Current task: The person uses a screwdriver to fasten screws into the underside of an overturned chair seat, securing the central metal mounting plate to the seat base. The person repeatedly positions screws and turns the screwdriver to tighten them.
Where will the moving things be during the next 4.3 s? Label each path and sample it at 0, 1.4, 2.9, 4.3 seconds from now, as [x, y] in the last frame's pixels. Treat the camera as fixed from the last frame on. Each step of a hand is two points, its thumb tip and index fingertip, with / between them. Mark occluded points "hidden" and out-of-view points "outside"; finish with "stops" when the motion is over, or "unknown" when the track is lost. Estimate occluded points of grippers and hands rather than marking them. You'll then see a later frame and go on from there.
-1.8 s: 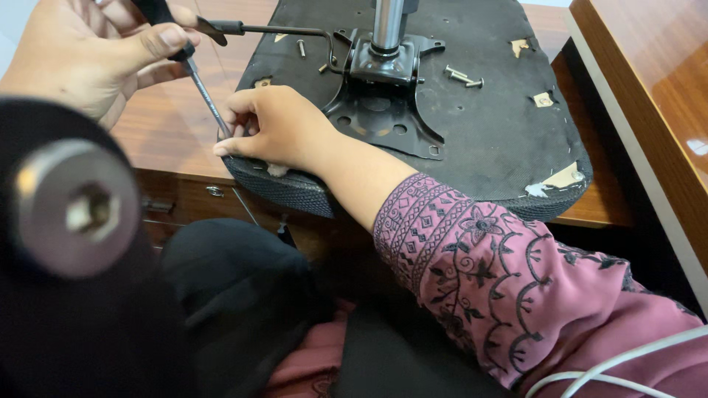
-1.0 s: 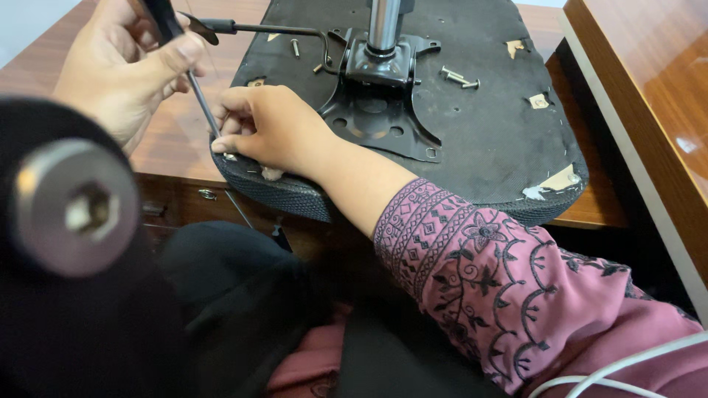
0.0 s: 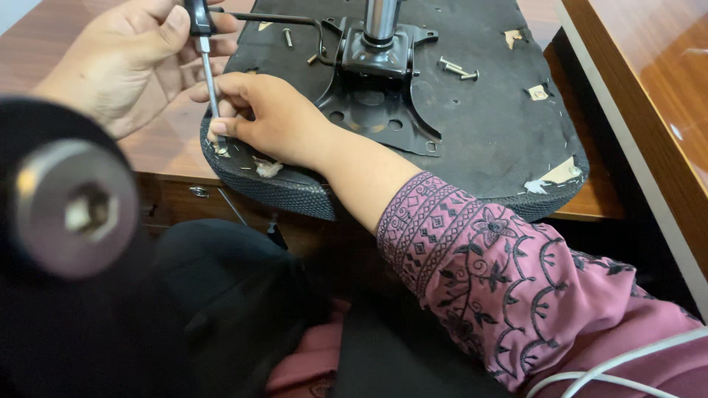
black-handled screwdriver: [202, 39] [187, 26] [163, 33] [192, 40]
left hand: [182, 12]/[211, 24] [182, 2]/[189, 1] [195, 34]/[167, 21] [176, 10]/[213, 15]
right hand: [213, 130]/[194, 98] [222, 143]/[216, 141] [209, 131]/[207, 120] [205, 131]/[212, 125]

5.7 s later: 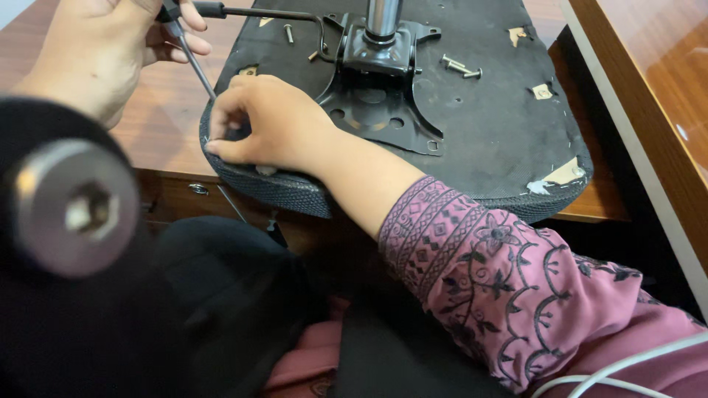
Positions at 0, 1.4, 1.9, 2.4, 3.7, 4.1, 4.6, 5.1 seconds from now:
black-handled screwdriver: [174, 24] [103, 78] [144, 116] [154, 114] [198, 55] [200, 55] [195, 56] [189, 64]
left hand: outside/[180, 13] [73, 49]/[101, 67] [122, 107]/[144, 112] [143, 101]/[152, 108] [205, 45]/[223, 66] [205, 43]/[222, 64] [200, 47]/[220, 68] [197, 55]/[219, 64]
right hand: [208, 155]/[213, 138] [209, 159]/[214, 147] [209, 154]/[206, 136] [210, 155]/[220, 139] [201, 155]/[195, 142] [204, 152]/[195, 144] [192, 158]/[202, 135] [190, 160]/[214, 135]

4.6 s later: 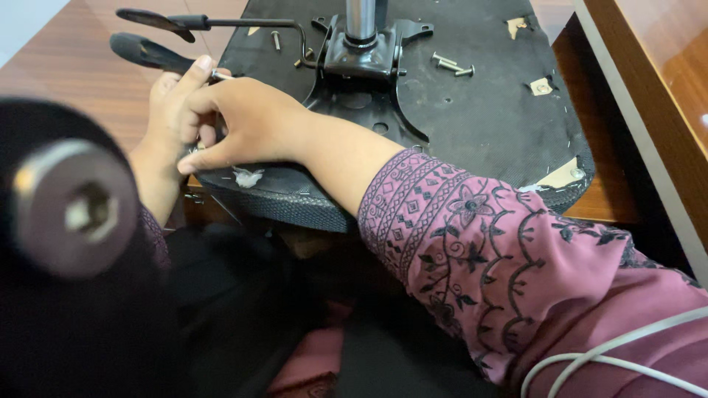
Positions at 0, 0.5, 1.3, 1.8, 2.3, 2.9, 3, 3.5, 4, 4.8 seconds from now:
black-handled screwdriver: [197, 70] [193, 78] [198, 75] [197, 78] [196, 79] [192, 73] [194, 73] [165, 71] [168, 78] [145, 62]
silver screw: [197, 147] hidden hidden [205, 155] hidden hidden hidden hidden hidden [269, 94]
left hand: [201, 61]/[222, 79] [200, 68]/[222, 76] [204, 68]/[228, 80] [205, 70]/[226, 81] [203, 72]/[224, 81] [200, 63]/[221, 74] [199, 65]/[221, 74] [162, 53]/[178, 69] [160, 61]/[175, 71] [196, 64]/[183, 48]
right hand: [193, 170]/[202, 147] [192, 171]/[214, 145] [201, 162]/[205, 146] [199, 174]/[211, 154] [201, 169]/[198, 158] [200, 164]/[194, 158] [202, 156]/[194, 147] [259, 75]/[257, 77] [270, 78]/[270, 78] [316, 151]/[305, 136]

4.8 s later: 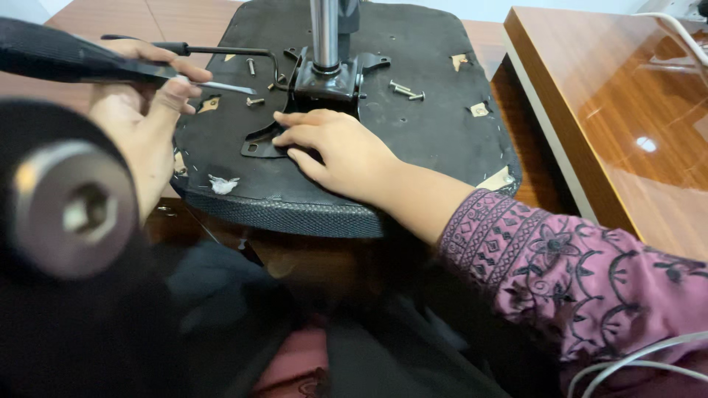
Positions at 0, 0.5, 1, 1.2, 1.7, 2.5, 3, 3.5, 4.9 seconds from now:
black-handled screwdriver: [138, 73] [357, 98] [413, 108] [449, 66] [385, 116] [376, 118] [386, 113] [395, 104] [393, 105]
black metal mounting plate with chrome cylinder and lever: [325, 88] [325, 88] [325, 88] [325, 88] [325, 88] [325, 88] [336, 76] [337, 73] [340, 72]
left hand: [185, 76]/[173, 62] [324, 123]/[335, 87] [318, 127]/[298, 67] [331, 158]/[295, 64] [311, 159]/[319, 86] [313, 149]/[317, 71] [328, 147]/[324, 71] [341, 145]/[327, 66] [352, 140]/[328, 67]
right hand: [293, 156]/[283, 144] [337, 166]/[338, 120] [387, 98]/[388, 106] [442, 35]/[436, 58] [360, 135]/[366, 110] [382, 129]/[364, 116] [394, 122]/[375, 109] [398, 113]/[384, 103] [407, 109]/[384, 102]

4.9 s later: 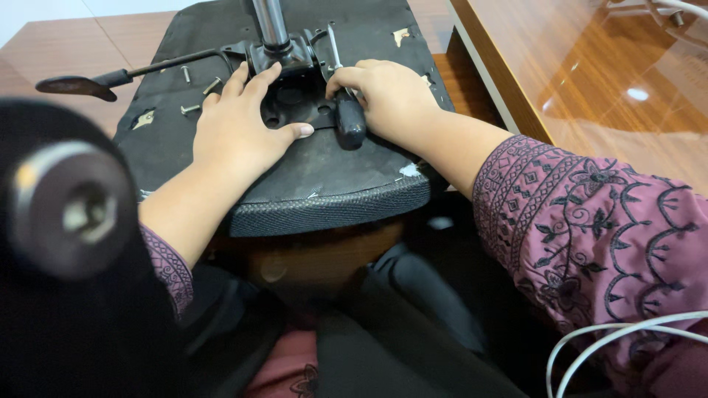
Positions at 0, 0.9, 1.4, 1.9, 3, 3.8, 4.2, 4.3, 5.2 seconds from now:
black-handled screwdriver: [345, 94] [427, 16] [445, 40] [435, 38] [384, 72] [370, 80] [373, 76] [371, 78] [377, 75]
black metal mounting plate with chrome cylinder and lever: [281, 65] [265, 72] [265, 72] [265, 72] [278, 68] [277, 70] [281, 72] [284, 74] [298, 86]
left hand: [309, 135]/[274, 64] [351, 137]/[362, 93] [418, 134]/[426, 114] [422, 135]/[423, 122] [247, 87]/[231, 73] [255, 98]/[238, 72] [258, 96]/[239, 80] [259, 95]/[241, 83] [275, 104]/[261, 101]
right hand: [359, 97]/[336, 93] outside/[426, 4] outside/[440, 22] outside/[421, 12] [350, 76]/[356, 71] [335, 94]/[343, 83] [338, 96]/[349, 80] [338, 98]/[351, 82] [353, 92]/[354, 75]

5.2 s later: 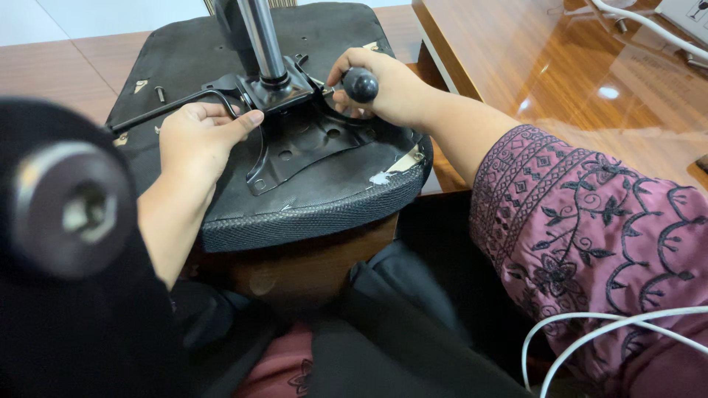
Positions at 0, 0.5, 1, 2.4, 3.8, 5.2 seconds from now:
black-handled screwdriver: [356, 84] [368, 61] [397, 31] [385, 39] [390, 31] [387, 32]
black metal mounting plate with chrome cylinder and lever: [279, 97] [282, 97] [278, 99] [267, 89] stops
left hand: [258, 116]/[243, 114] [265, 123]/[238, 113] [342, 149]/[324, 104] [398, 138]/[398, 121] [410, 142]/[402, 131] [379, 69]/[393, 78]
right hand: [334, 101]/[334, 85] [341, 76]/[336, 64] outside/[389, 30] [371, 36]/[373, 45] [377, 47]/[402, 45] [370, 45]/[399, 45]

